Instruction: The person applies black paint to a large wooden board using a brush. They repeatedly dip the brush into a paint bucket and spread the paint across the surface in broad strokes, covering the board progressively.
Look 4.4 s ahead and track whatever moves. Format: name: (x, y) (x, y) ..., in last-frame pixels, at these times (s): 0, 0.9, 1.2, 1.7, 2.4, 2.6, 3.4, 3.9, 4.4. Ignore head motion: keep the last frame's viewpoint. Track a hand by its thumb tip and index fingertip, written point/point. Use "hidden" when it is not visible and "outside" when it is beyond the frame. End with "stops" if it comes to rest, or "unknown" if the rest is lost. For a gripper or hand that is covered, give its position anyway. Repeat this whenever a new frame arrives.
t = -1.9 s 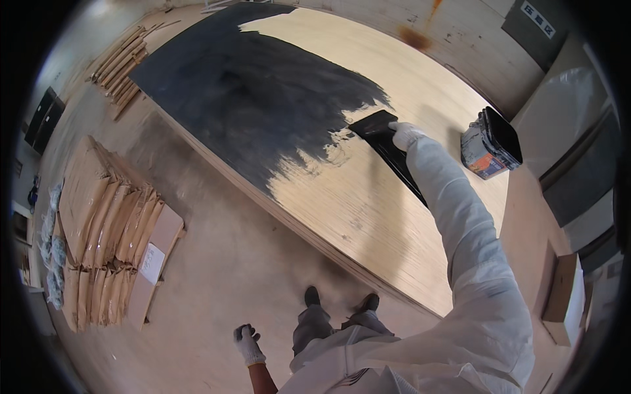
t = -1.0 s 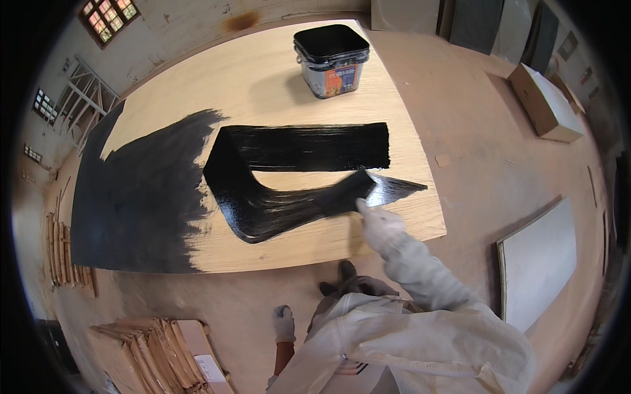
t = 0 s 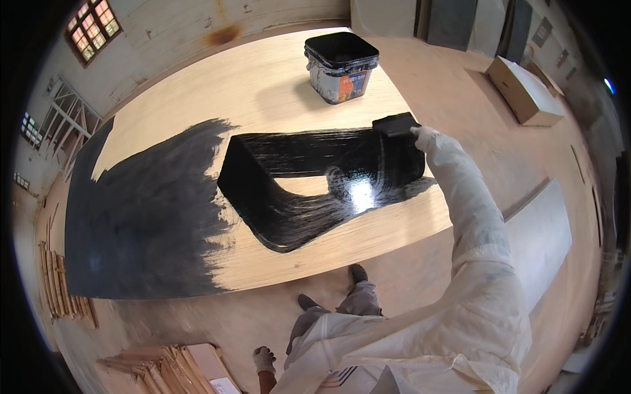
wide black paint brush: (397, 126) (282, 139) (260, 149) (233, 174) (223, 174) (232, 190) (302, 133) (279, 115) (283, 121)
left hand: (266, 347)/(266, 345) (287, 339)/(288, 339) (291, 357)/(291, 356) (344, 375)/(345, 374) (335, 375)/(336, 374) (331, 373)/(332, 372) (312, 359)/(313, 358) (295, 364)/(295, 363) (330, 370)/(331, 369)
right hand: (420, 143)/(413, 129) (312, 145)/(296, 136) (291, 137)/(273, 135) (264, 144)/(244, 155) (251, 148)/(232, 160) (256, 156)/(238, 169) (323, 137)/(316, 129) (292, 120)/(293, 118) (304, 111)/(304, 110)

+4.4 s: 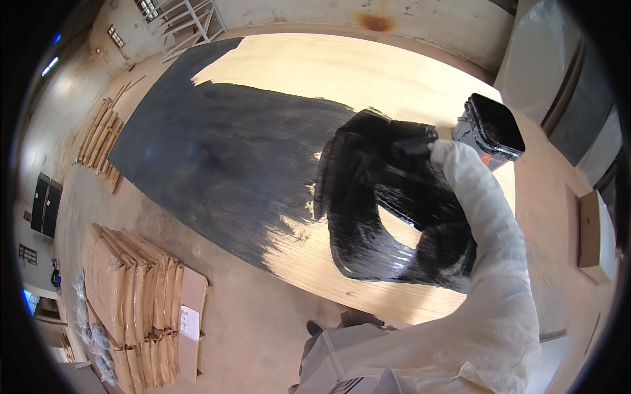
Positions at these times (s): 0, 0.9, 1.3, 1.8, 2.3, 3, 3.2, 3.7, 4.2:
wide black paint brush: (414, 148) (368, 111) (340, 186) (335, 203) (321, 209) (353, 218) (331, 256) (346, 232) (309, 220)
left hand: (292, 370)/(294, 370) (296, 382)/(297, 381) (284, 364)/(286, 364) (291, 378)/(293, 377) (281, 368)/(282, 367) (304, 377)/(305, 375) (322, 378)/(324, 376) (335, 388)/(335, 387) (346, 390)/(347, 388)
right hand: (437, 152)/(437, 151) (377, 122)/(371, 115) (377, 185)/(359, 173) (373, 195)/(348, 186) (351, 209)/(335, 198) (382, 211)/(366, 207) (365, 237)/(350, 235) (368, 211)/(350, 217) (331, 199)/(315, 207)

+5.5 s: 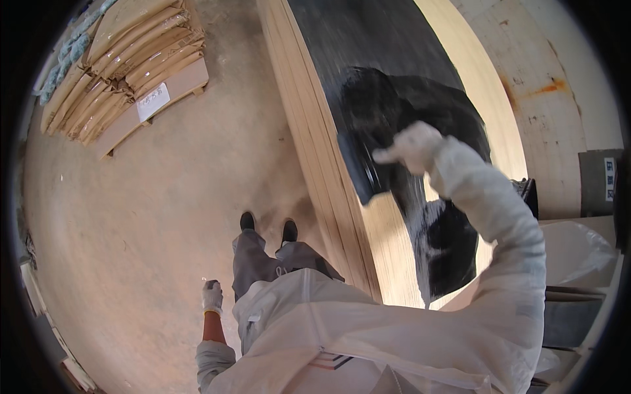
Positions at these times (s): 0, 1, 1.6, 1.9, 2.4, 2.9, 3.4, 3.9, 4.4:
wide black paint brush: (364, 165) (381, 210) (395, 286) (399, 295) (408, 298) (424, 285) (433, 302) (434, 292) (444, 231)
left hand: (218, 281)/(220, 281) (228, 311)/(229, 310) (244, 329)/(244, 327) (260, 335)/(260, 333) (260, 347)/(260, 345) (252, 336)/(253, 334) (233, 294)/(234, 293) (252, 271)/(253, 268) (243, 300)/(243, 298)
right hand: (399, 155)/(378, 158) (421, 213)/(400, 202) (432, 288)/(409, 284) (430, 294)/(413, 291) (437, 299)/(427, 293) (452, 297)/(440, 285) (440, 324)/(440, 308) (443, 311)/(445, 295) (459, 250)/(453, 234)

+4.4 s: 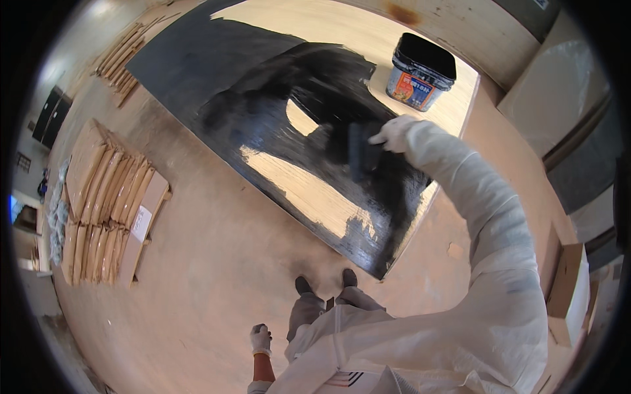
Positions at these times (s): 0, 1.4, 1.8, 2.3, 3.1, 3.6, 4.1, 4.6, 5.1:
wide black paint brush: (362, 148) (318, 180) (354, 214) (265, 153) (247, 162) (285, 143) (342, 174) (328, 195) (259, 95)
left hand: (264, 324)/(265, 323) (252, 318)/(254, 318) (247, 314)/(249, 313) (246, 308)/(249, 307) (250, 324)/(251, 323) (250, 323)/(252, 322) (264, 253)/(264, 239) (297, 216)/(303, 193) (237, 100)/(243, 94)
right hand: (392, 151)/(376, 144) (348, 160)/(334, 168) (374, 190)/(361, 201) (282, 140)/(276, 138) (265, 137)/(253, 147) (304, 134)/(296, 134) (366, 200)/(364, 176) (307, 234)/(317, 211) (378, 292)/(385, 277)

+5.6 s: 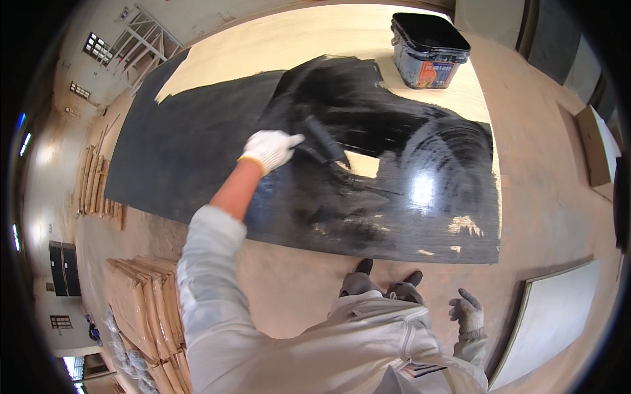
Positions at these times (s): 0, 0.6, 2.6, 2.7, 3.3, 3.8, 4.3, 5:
wide black paint brush: (320, 142) (353, 169) (372, 235) (370, 232) (235, 215) (248, 204) (264, 238) (310, 187)
left hand: (291, 152)/(302, 143) (336, 184)/(336, 181) (348, 256)/(343, 252) (358, 254)/(352, 250) (228, 233)/(226, 226) (230, 220)/(231, 210) (252, 259)/(249, 248) (295, 200)/(288, 195)
right hand: (463, 301)/(461, 290) (463, 304)/(463, 294) (471, 289)/(471, 280) (470, 289)/(470, 280) (467, 284)/(467, 276) (461, 300)/(460, 294) (462, 299)/(464, 291) (463, 309)/(465, 302)

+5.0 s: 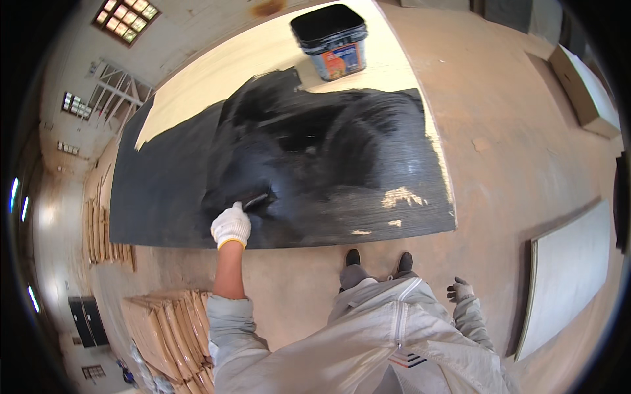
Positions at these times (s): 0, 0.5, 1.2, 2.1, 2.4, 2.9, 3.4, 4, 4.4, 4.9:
wide black paint brush: (253, 198) (334, 166) (370, 201) (409, 105) (420, 114) (412, 111) (419, 159) (432, 172) (429, 198) (420, 145)
left hand: (241, 211)/(237, 208) (302, 179)/(309, 169) (335, 205)/(352, 195) (388, 98)/(396, 92) (399, 106)/(408, 100) (388, 106)/(396, 100) (391, 149)/(402, 143) (414, 165)/(422, 159) (407, 190)/(414, 180) (399, 137)/(406, 130)
right hand: (454, 283)/(456, 276) (442, 305)/(445, 298) (417, 307)/(422, 298) (407, 338)/(412, 334) (415, 333)/(420, 329) (406, 339)/(411, 335) (415, 336)/(423, 332) (413, 344)/(417, 340) (440, 335)/(446, 330) (425, 342)/(430, 337)

